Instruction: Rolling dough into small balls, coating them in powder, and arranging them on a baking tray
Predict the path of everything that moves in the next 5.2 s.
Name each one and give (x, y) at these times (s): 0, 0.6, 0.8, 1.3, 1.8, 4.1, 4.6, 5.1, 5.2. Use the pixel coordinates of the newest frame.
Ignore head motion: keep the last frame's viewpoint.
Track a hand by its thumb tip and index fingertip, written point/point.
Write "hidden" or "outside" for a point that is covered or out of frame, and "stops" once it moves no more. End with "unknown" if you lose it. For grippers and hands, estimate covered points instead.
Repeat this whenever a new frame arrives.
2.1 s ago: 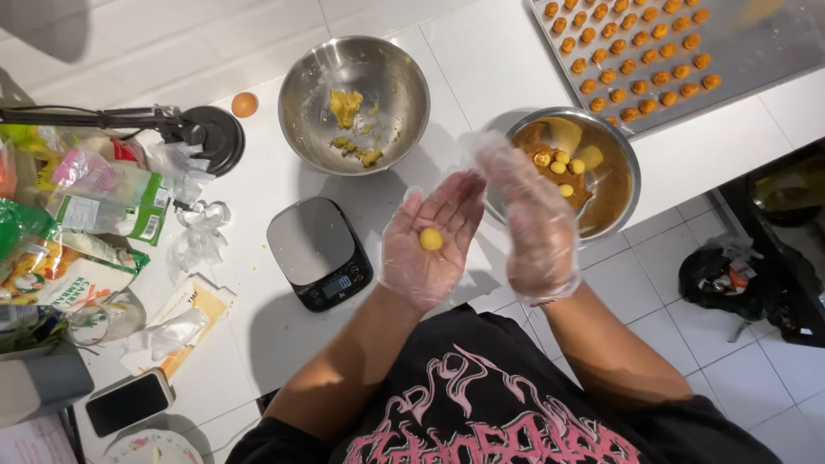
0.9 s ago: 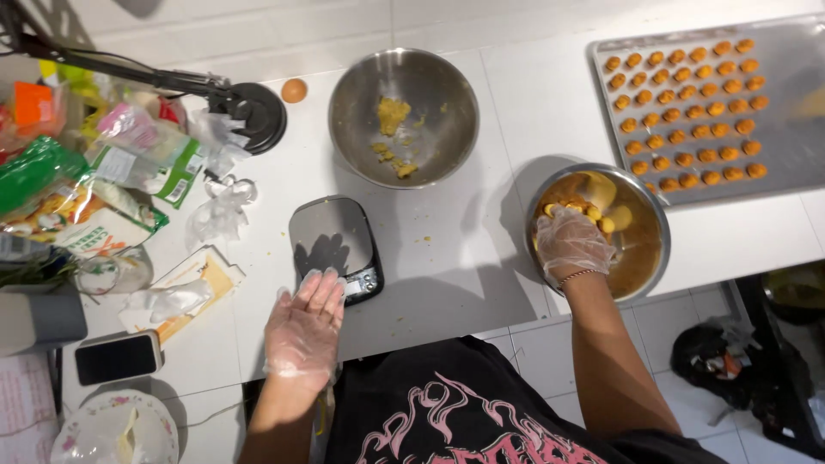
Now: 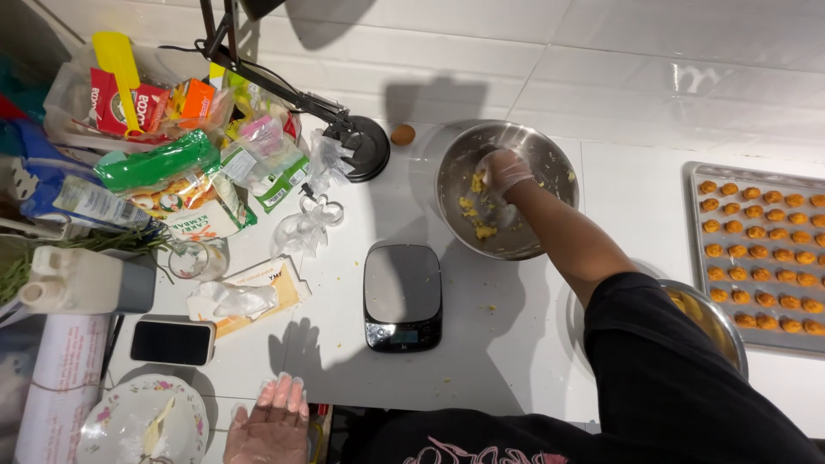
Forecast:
small yellow dough ball: hidden (541, 182) (531, 223) (453, 254) (387, 280) hidden hidden hidden hidden
left hand: (243, 410)/(274, 385) (264, 358)/(295, 349) (266, 350)/(297, 347) (221, 371)/(251, 362) (183, 385)/(215, 370) (602, 380)/(635, 382) (622, 410)/(673, 398) (652, 343)/(687, 342) (640, 373)/(659, 371)
right hand: (491, 178)/(477, 171) (550, 177)/(540, 177) (560, 192)/(543, 201) (408, 240)/(412, 252) (468, 207)/(466, 202) (612, 423)/(585, 358) (599, 429)/(644, 385) (683, 413)/(730, 418) (678, 463)/(714, 423)

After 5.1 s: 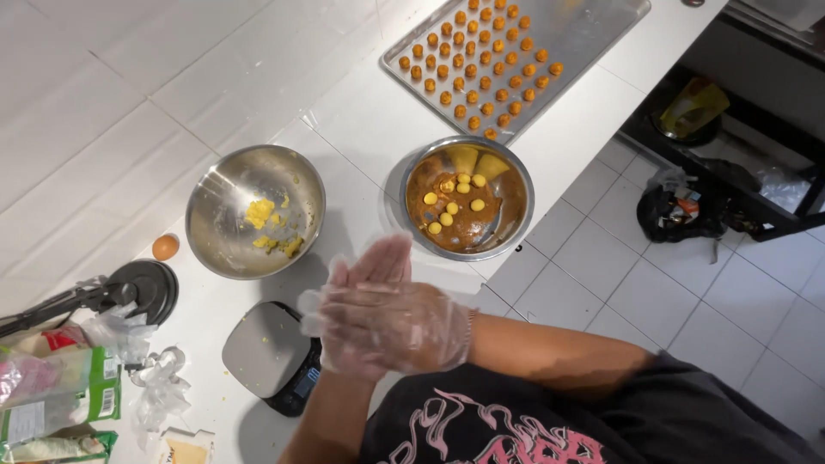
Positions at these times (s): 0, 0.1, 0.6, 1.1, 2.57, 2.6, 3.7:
left hand: (353, 236)/(347, 221) (362, 263)/(348, 257) (357, 261)/(371, 246) (301, 295)/(343, 271) outside outside outside
right hand: (418, 255)/(407, 239) (445, 288)/(424, 245) (395, 295)/(415, 232) (444, 214)/(457, 248) (294, 213)/(283, 198) (285, 212)/(282, 200) (219, 230)/(244, 251)

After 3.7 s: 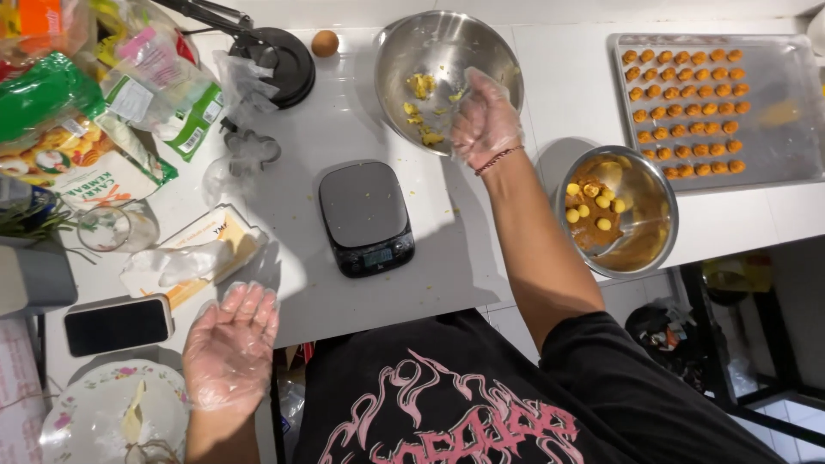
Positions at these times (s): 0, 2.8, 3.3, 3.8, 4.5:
left hand: (215, 305)/(242, 292) (517, 243)/(557, 235) (546, 209)/(594, 214) (583, 176)/(643, 183) (552, 195)/(598, 193)
right hand: (471, 73)/(482, 109) (520, 308)/(538, 223) (496, 314)/(509, 255) (649, 247)/(648, 215) (615, 252)/(569, 214)

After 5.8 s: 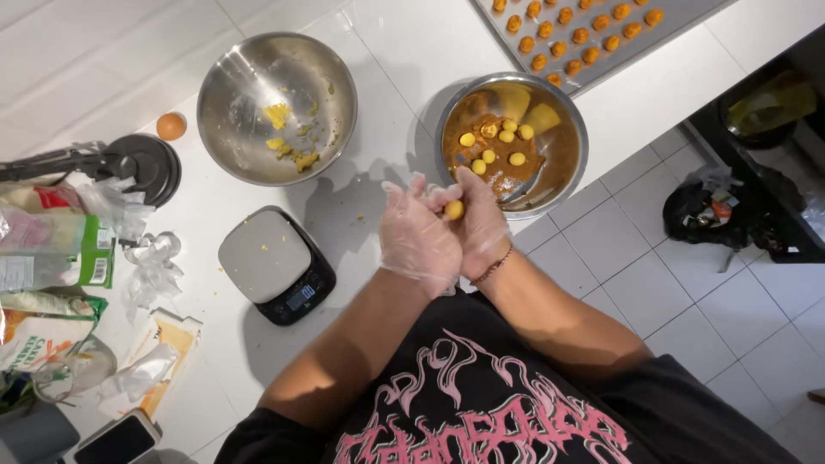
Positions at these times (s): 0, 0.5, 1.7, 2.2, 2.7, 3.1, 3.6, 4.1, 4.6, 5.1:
small yellow dough ball: (454, 209) hidden hidden (532, 144) stops
small yellow dough ball: hidden hidden hidden (249, 153) (259, 221) (264, 256) stops
left hand: (376, 190)/(415, 178) (255, 268)/(293, 231) outside/(164, 462) outside/(119, 433) outside/(92, 431) outside/(87, 449) outside/(93, 456) outside outside outside
right hand: (449, 174)/(454, 197) (529, 145)/(526, 151) (316, 152)/(319, 138) (242, 123)/(240, 146) (237, 222)/(249, 227) (244, 234)/(234, 235) (265, 192)/(259, 189) (288, 165)/(280, 138) (234, 162)/(236, 164) (266, 240)/(259, 242)

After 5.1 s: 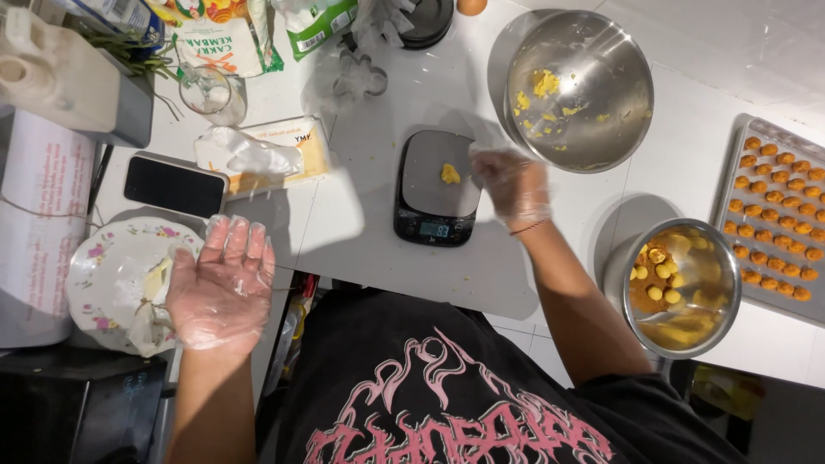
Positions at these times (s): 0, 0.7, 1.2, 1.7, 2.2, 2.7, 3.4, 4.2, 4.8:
small yellow dough ball: (450, 174) (448, 173) (467, 234) hidden hidden hidden (698, 318) hidden hidden
left hand: (177, 254)/(220, 228) (163, 234)/(209, 213) (450, 178)/(496, 194) (600, 227)/(647, 260) (624, 304)/(636, 251) (707, 310)/(749, 343) (682, 260)/(716, 280) (584, 236)/(604, 248) (356, 223)/(403, 220)
right hand: (476, 169)/(473, 167) (440, 180)/(447, 153) (475, 224)/(504, 181) (662, 261)/(682, 246) (742, 346)/(739, 271) (670, 330)/(690, 271) outside/(735, 256) (713, 293)/(705, 295) (638, 157)/(652, 116)

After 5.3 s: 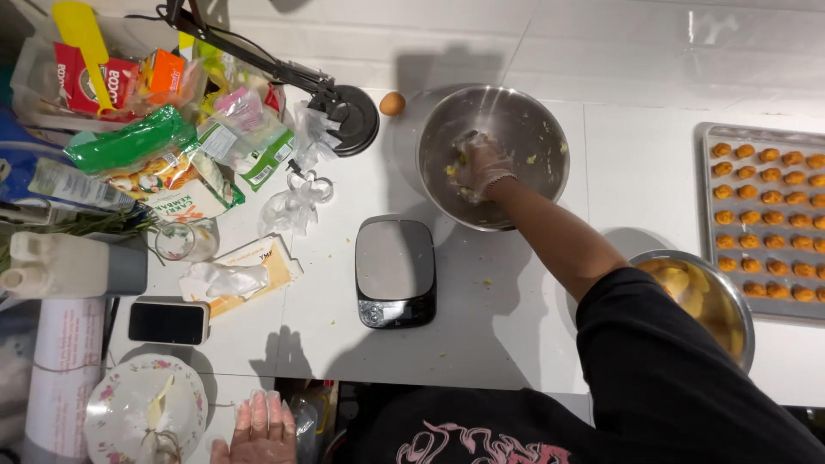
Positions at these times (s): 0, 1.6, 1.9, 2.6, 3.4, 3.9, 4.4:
small yellow dough lump: hidden hidden (447, 141) (392, 259) (400, 259) stops
left hand: (217, 440)/(247, 405) (192, 457)/(225, 422) (192, 436)/(224, 401) (183, 370)/(216, 349) (187, 436)/(215, 409) (203, 405)/(234, 382) (297, 291)/(326, 291)
right hand: (443, 182)/(467, 146) (446, 158)/(456, 156) (450, 139)/(449, 133) (398, 263)/(399, 262) (466, 178)/(470, 149) (441, 179)/(443, 158) (385, 269)/(393, 254)

